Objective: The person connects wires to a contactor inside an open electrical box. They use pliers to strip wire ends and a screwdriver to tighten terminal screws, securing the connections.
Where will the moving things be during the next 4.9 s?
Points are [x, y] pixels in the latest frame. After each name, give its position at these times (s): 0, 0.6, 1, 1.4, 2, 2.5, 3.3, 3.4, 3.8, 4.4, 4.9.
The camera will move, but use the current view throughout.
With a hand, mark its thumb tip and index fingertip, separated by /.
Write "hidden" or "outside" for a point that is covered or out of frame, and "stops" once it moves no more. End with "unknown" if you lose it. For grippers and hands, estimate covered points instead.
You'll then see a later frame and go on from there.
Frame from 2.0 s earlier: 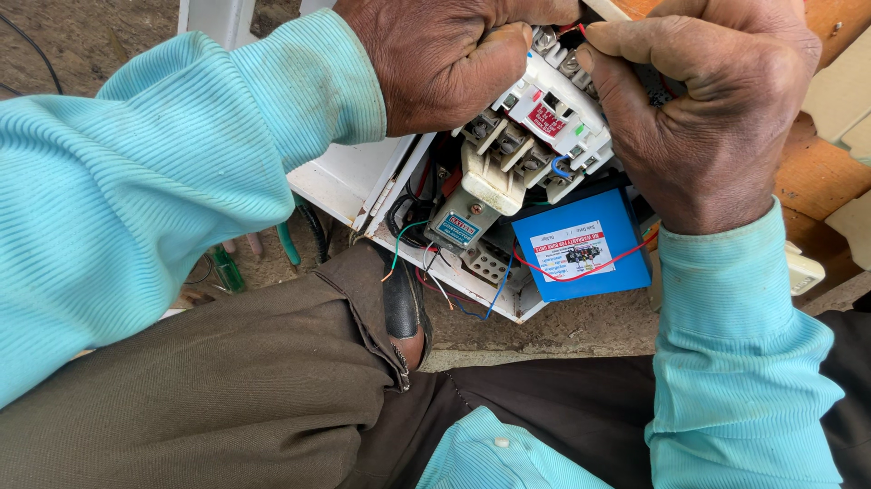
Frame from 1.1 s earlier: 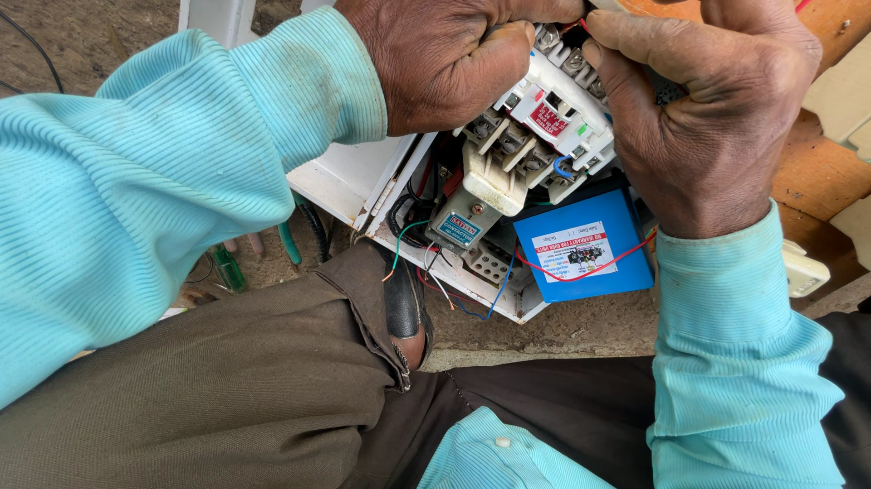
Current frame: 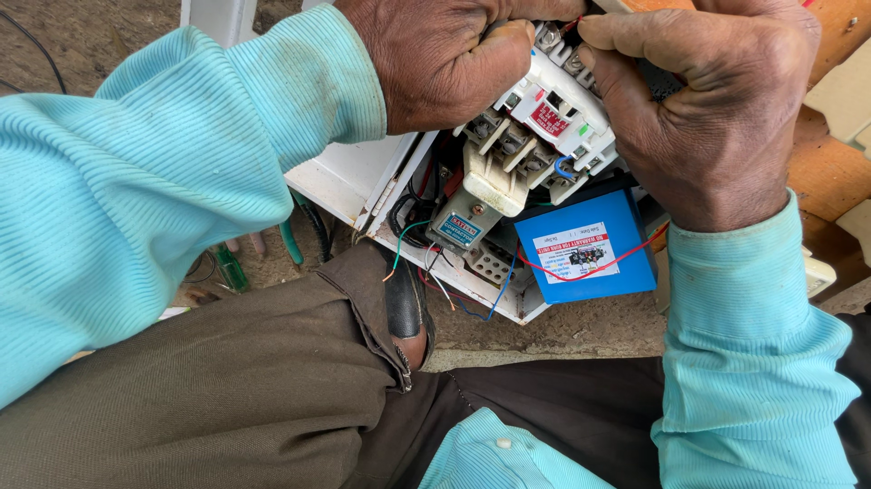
thick dark red wire with bright red end: hidden hidden hidden hidden hidden [565, 8] [532, 34] [527, 38] [503, 56] [392, 227] [382, 240]
thin red wire: [574, 23] [575, 23] [578, 23] [575, 24] [574, 22] [599, 26] [603, 54] [605, 53] [601, 45] [595, 32] [595, 32]
left hand: [526, 34]/[564, 34] [516, 29]/[562, 25] [509, 35]/[551, 23] [519, 36]/[554, 29] [517, 33]/[555, 23] [521, 27]/[521, 33] outside outside [467, 67]/[465, 74] [389, 211]/[380, 225] [220, 188]/[244, 200]
right hand: [614, 73]/[605, 52] [624, 69]/[614, 51] [630, 68]/[618, 54] [631, 67]/[615, 51] [636, 65]/[618, 53] [642, 68]/[623, 57] [623, 89]/[631, 78] [613, 85]/[631, 70] [534, 106]/[529, 58] [401, 246]/[385, 236] [416, 259]/[411, 260]

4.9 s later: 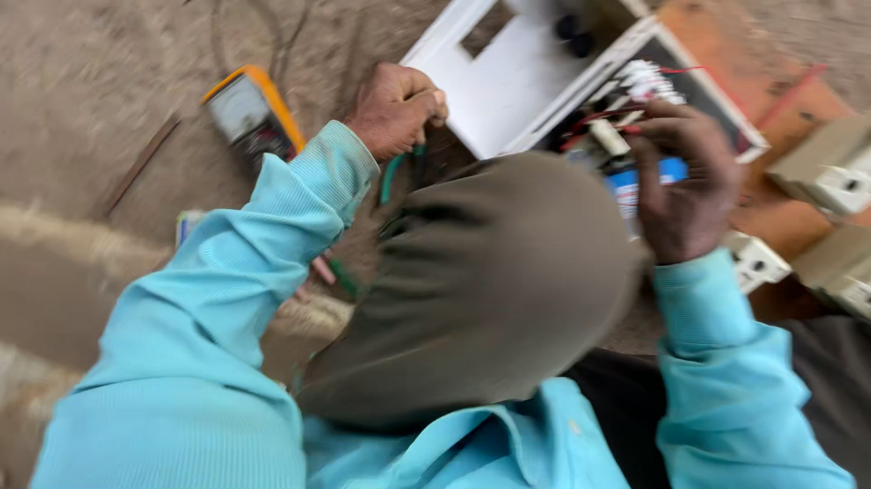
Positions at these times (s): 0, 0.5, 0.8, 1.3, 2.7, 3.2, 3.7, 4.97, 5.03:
green-handled wire cutters: [399, 163] [399, 163] [399, 163] [418, 160] [635, 226] [585, 213] [642, 173] [649, 217] [643, 238]
thick dark red wire with bright red end: [619, 125] [607, 132] [611, 128] [594, 150] [683, 178] [667, 178] [672, 179] [676, 186] [676, 188]
left hand: [441, 99]/[438, 119] [369, 212]/[373, 211] [416, 196]/[397, 168] [438, 187]/[407, 157] [610, 235]/[591, 232] [564, 230]/[549, 218] [648, 188]/[619, 193] [649, 221]/[641, 202] [638, 219]/[643, 202]
right hand: [637, 142]/[644, 135] [634, 176]/[634, 146] [644, 179]/[640, 155] [630, 186]/[629, 159] [676, 206]/[682, 192] [659, 205]/[660, 188] [654, 207]/[661, 195] [655, 213]/[658, 200] [654, 213]/[656, 200]

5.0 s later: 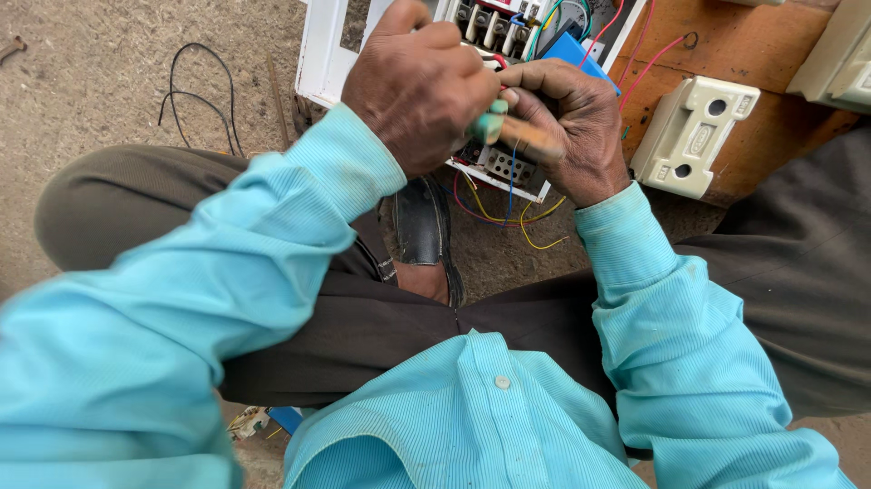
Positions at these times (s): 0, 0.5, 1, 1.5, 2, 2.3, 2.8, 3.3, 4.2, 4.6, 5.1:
pink-handled combination pliers: [260, 301] [260, 301] [260, 301] [260, 301] [258, 293] [280, 288] [277, 286] [0, 253] [446, 133] [448, 123] [447, 114]
green-handled wire cutters: [493, 126] [434, 85] [165, 144] [342, 272] [361, 269] [361, 269] [361, 269] hidden hidden hidden hidden
thick dark red wire with bright red end: [499, 60] [498, 60] [404, 89] [361, 89] [392, 83] [417, 76] [461, 63] [509, 49] [491, 31] stops
left hand: [486, 111]/[468, 92] [464, 118]/[456, 108] [173, 173]/[160, 156] [342, 287]/[327, 277] [319, 284]/[311, 283] [336, 283]/[294, 291] [322, 280]/[306, 288] [50, 230]/[93, 198] [426, 211]/[448, 204] [423, 202]/[443, 205] [412, 202]/[432, 203]
right hand: [503, 96]/[497, 83] [505, 93]/[499, 80] [426, 130]/[416, 112] [405, 93]/[398, 73] [366, 77]/[352, 61] [364, 70]/[349, 55] [428, 22]/outside [531, 68]/[544, 37] [530, 50]/[525, 19] [533, 49]/[525, 21] [522, 51]/[503, 48]

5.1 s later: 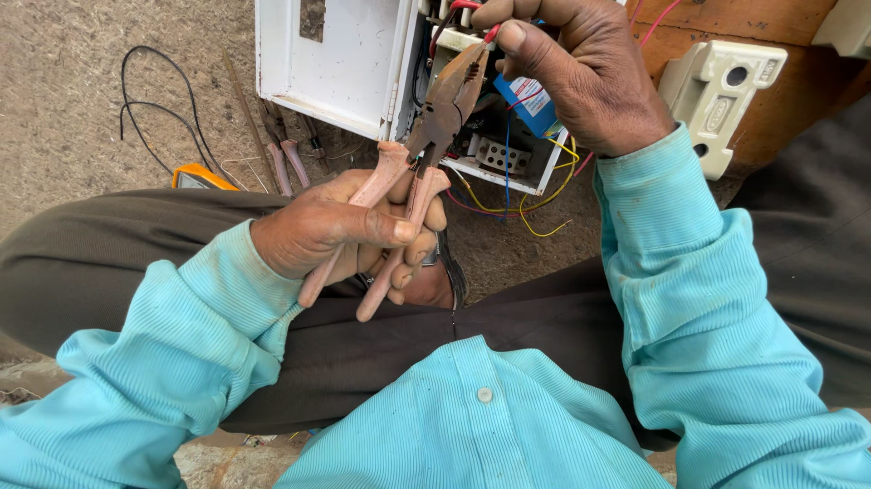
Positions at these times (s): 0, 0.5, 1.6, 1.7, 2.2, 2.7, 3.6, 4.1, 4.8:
pink-handled combination pliers: [422, 143] [367, 64] [423, 125] [420, 127] [408, 130] [380, 96] [457, 128] [447, 119] [439, 120]
thick dark red wire with bright red end: [467, 7] [476, 15] [482, 1] [480, 3] outside [478, 6] [455, 30] [458, 25] [457, 14]
left hand: [404, 229]/[429, 218] [353, 96]/[298, 47] [396, 194]/[410, 200] [392, 196]/[404, 205] [385, 200]/[404, 190] [348, 121]/[342, 106] [457, 198]/[441, 183] [436, 176]/[434, 168] [437, 177]/[429, 182]
right hand: [506, 34]/[485, 29] [513, 32]/[488, 34] [524, 30]/[499, 28] [521, 33]/[497, 34] [510, 37]/[493, 34] [496, 35]/[490, 43] [536, 5]/outside [541, 5]/outside outside

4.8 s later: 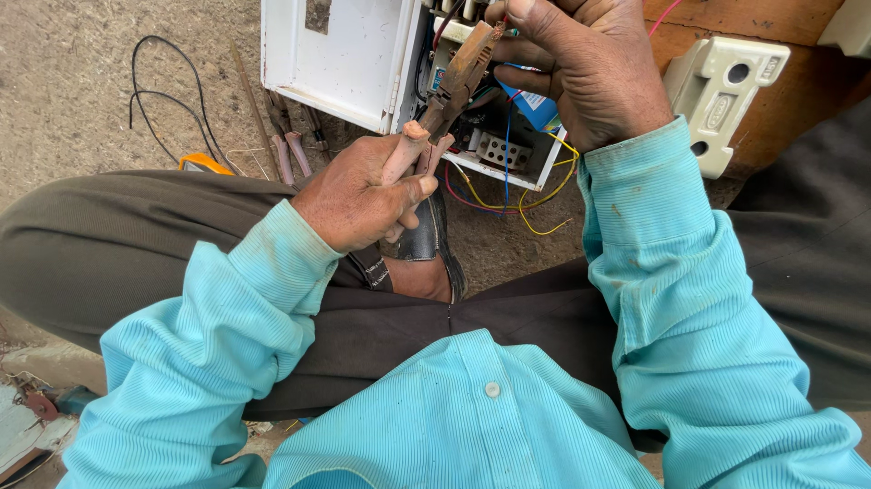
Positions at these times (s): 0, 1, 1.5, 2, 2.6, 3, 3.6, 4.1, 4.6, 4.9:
pink-handled combination pliers: [433, 124] [457, 125] [456, 122] [454, 134] [456, 130] [451, 131] [433, 124] stops
thick dark red wire with bright red end: [446, 19] [440, 26] [439, 24] [445, 23] [438, 28] [439, 25] [433, 24] [433, 28] stops
left hand: [431, 180]/[424, 184] [432, 198]/[469, 189] [435, 197]/[470, 191] [456, 199]/[460, 218] [458, 194]/[468, 198] [456, 187]/[459, 193] [444, 190]/[431, 196] [441, 185]/[437, 178] [438, 180]/[428, 191] [441, 185]/[438, 185]
right hand: [526, 3]/[510, 2] [523, 6]/[507, 4] outside/[511, 2] [525, 4]/[507, 5] [523, 5]/[506, 7] [516, 5]/[497, 4] [510, 6]/[501, 0] [507, 13]/[492, 14] stops

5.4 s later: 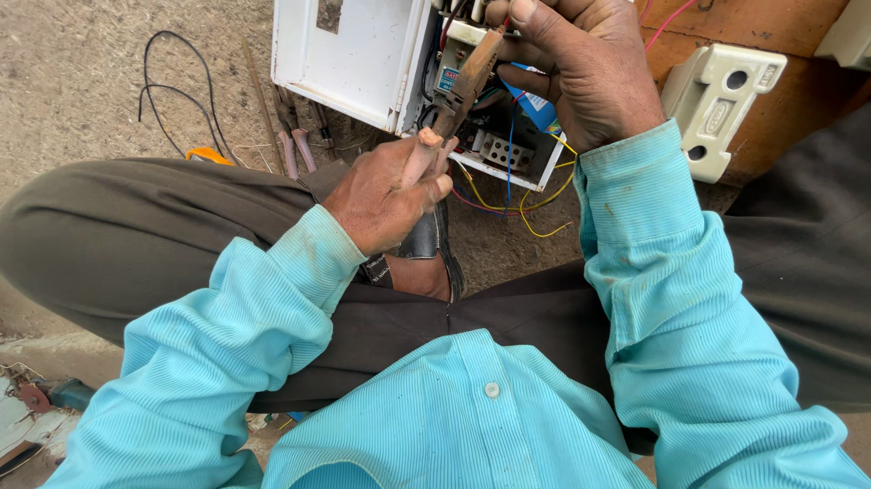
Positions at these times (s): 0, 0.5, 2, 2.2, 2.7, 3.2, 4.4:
thick dark red wire with bright red end: [450, 19] [512, 4] [502, 14] stops
left hand: [447, 181]/[441, 176] [441, 198]/[439, 203] [445, 190]/[436, 204] [446, 188]/[435, 205] [434, 181]/[420, 194] [441, 179]/[437, 174] [459, 171]/[459, 170]
right hand: [523, 6]/[510, 4] [521, 26]/outside [520, 14]/outside [518, 15]/outside [516, 13]/outside [514, 15]/[502, 2] [519, 4]/outside

